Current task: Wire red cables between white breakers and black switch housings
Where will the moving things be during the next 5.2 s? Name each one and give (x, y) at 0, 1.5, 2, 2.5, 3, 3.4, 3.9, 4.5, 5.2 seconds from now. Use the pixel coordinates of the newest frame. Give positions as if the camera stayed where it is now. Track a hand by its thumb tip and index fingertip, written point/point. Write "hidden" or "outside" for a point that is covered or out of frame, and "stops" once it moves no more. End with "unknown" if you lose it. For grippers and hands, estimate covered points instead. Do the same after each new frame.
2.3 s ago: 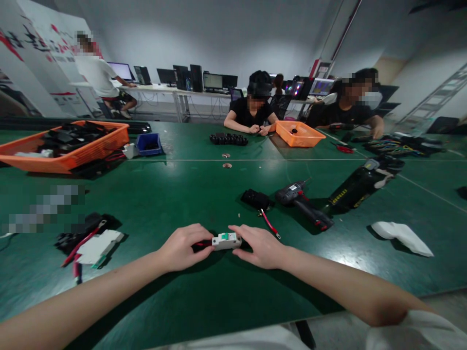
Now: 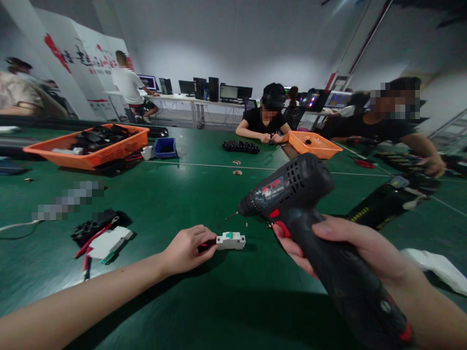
black and red cordless drill: (306, 224) (299, 245) (324, 203) (317, 215) (323, 219) stops
red cable with ring terminals: (279, 237) (279, 237) (279, 237) (279, 237) (278, 236) (274, 237) (264, 248) (262, 244) (263, 240)
right hand: (304, 221)/(276, 233) (297, 240)/(273, 261) (314, 209)/(317, 205) (309, 221)/(319, 220) (279, 239)/(290, 240) (279, 242)/(281, 243) (270, 253)/(269, 252) (269, 249)/(266, 247) (268, 242)/(265, 241)

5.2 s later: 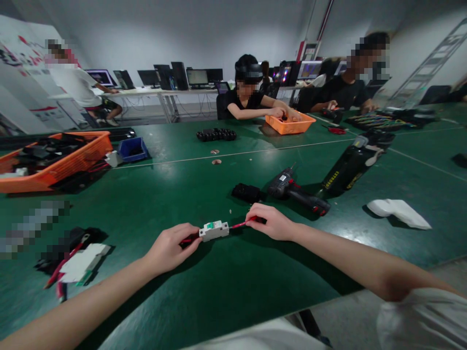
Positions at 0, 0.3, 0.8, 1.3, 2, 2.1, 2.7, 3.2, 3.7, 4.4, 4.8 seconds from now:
black and red cordless drill: (296, 192) (296, 192) (296, 192) (296, 192) (296, 192) (296, 192) (296, 192) (292, 188) (290, 186) (298, 171) (305, 174)
left hand: (199, 240)/(204, 234) (199, 240)/(204, 233) (199, 240)/(204, 234) (200, 240)/(204, 234) (199, 240)/(204, 234) (199, 240)/(203, 233) (197, 237)/(201, 232) (197, 238)/(201, 233) (195, 237)/(201, 233) stops
right hand: (249, 224)/(247, 223) (249, 224)/(248, 224) (249, 226)/(248, 224) (247, 227)/(245, 226) (245, 226)/(243, 225) (245, 228)/(242, 223) (284, 183)/(284, 181) (288, 195)/(297, 190) (285, 193)/(293, 190) (287, 177)/(288, 172) (295, 177)/(288, 170)

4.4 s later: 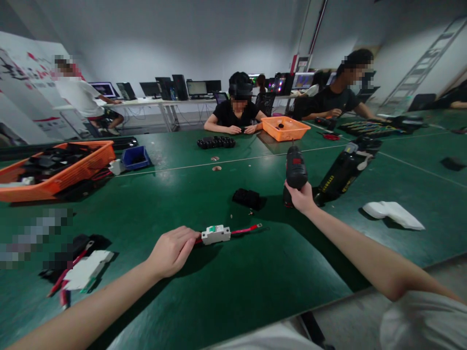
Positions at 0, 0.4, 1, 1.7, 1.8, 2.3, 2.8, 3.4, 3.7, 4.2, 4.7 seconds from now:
black and red cordless drill: (295, 177) (301, 179) (298, 182) (314, 210) (316, 227) (298, 237) (296, 236) (296, 236) (296, 235) (301, 227) (286, 185)
red cable with ring terminals: (198, 239) (198, 240) (194, 242) (194, 243) (194, 243) (194, 244) (193, 244) (194, 245) (193, 244) (192, 246) (189, 245)
left hand: (193, 239)/(202, 239) (195, 242)/(203, 237) (200, 243)/(204, 236) (200, 244)/(202, 238) (200, 244)/(203, 238) (200, 244)/(203, 238) (200, 244)/(203, 239) (200, 244)/(203, 238) (200, 244)/(203, 239) (199, 245)/(202, 239) (196, 241)/(200, 228)
right hand: (285, 182)/(286, 178) (292, 182)/(286, 176) (286, 187)/(284, 181) (306, 220)/(297, 225) (304, 239)/(297, 246) (283, 251)/(288, 264) (281, 252)/(287, 260) (280, 253)/(286, 260) (282, 254)/(287, 259) (285, 243)/(281, 242) (285, 190)/(293, 184)

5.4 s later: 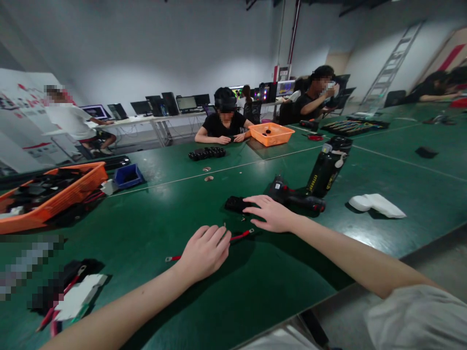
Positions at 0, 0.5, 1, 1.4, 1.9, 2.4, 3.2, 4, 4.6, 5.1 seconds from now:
left hand: (227, 244)/(231, 233) (228, 244)/(227, 240) stops
right hand: (255, 220)/(245, 212) (250, 225)/(244, 221) (252, 222)/(250, 222) (255, 222)/(256, 224) stops

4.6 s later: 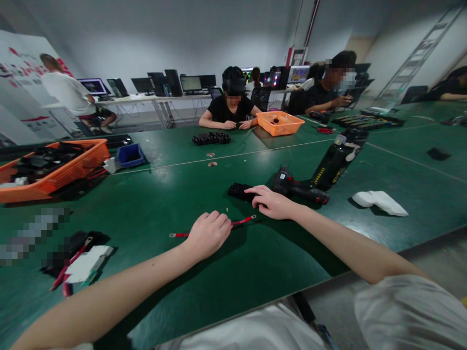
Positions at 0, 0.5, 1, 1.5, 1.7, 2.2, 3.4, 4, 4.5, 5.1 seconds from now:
red cable with ring terminals: (243, 221) (243, 221) (243, 221) (241, 222) (237, 222) (236, 223) (236, 224) (235, 221) stops
black switch housing: (241, 192) (241, 192) (249, 191) (250, 191) (250, 192) (251, 193) (263, 197) stops
left hand: (231, 227)/(227, 225) (231, 226)/(227, 225) (231, 226)/(228, 224) (228, 226)/(226, 224) (224, 226)/(223, 223) (221, 227)/(223, 223) (223, 226)/(220, 227) (220, 225)/(221, 224) (220, 226)/(223, 222) (218, 225)/(218, 223)
right hand: (263, 205)/(256, 209) (262, 206)/(256, 210) (263, 202)/(260, 201) (255, 198)/(255, 187) (256, 199)/(255, 187) (256, 200)/(255, 189) (262, 204)/(255, 188) (263, 202)/(255, 187) (263, 202)/(256, 187) (263, 199)/(259, 183)

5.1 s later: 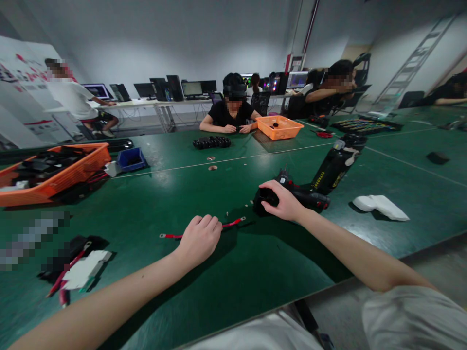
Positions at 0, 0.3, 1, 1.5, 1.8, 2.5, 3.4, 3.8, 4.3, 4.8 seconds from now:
black switch housing: (265, 200) (267, 204) (267, 215) (270, 218) (270, 218) (271, 217) (269, 218) (265, 220) (263, 223) (261, 220)
right hand: (263, 203)/(259, 188) (265, 202)/(258, 192) (260, 197)/(259, 201) (259, 198)/(265, 206) (260, 199)/(263, 204) (264, 197)/(261, 201) (263, 201)/(258, 202) (262, 237)/(249, 212) (266, 250)/(246, 216) (256, 232)/(252, 215)

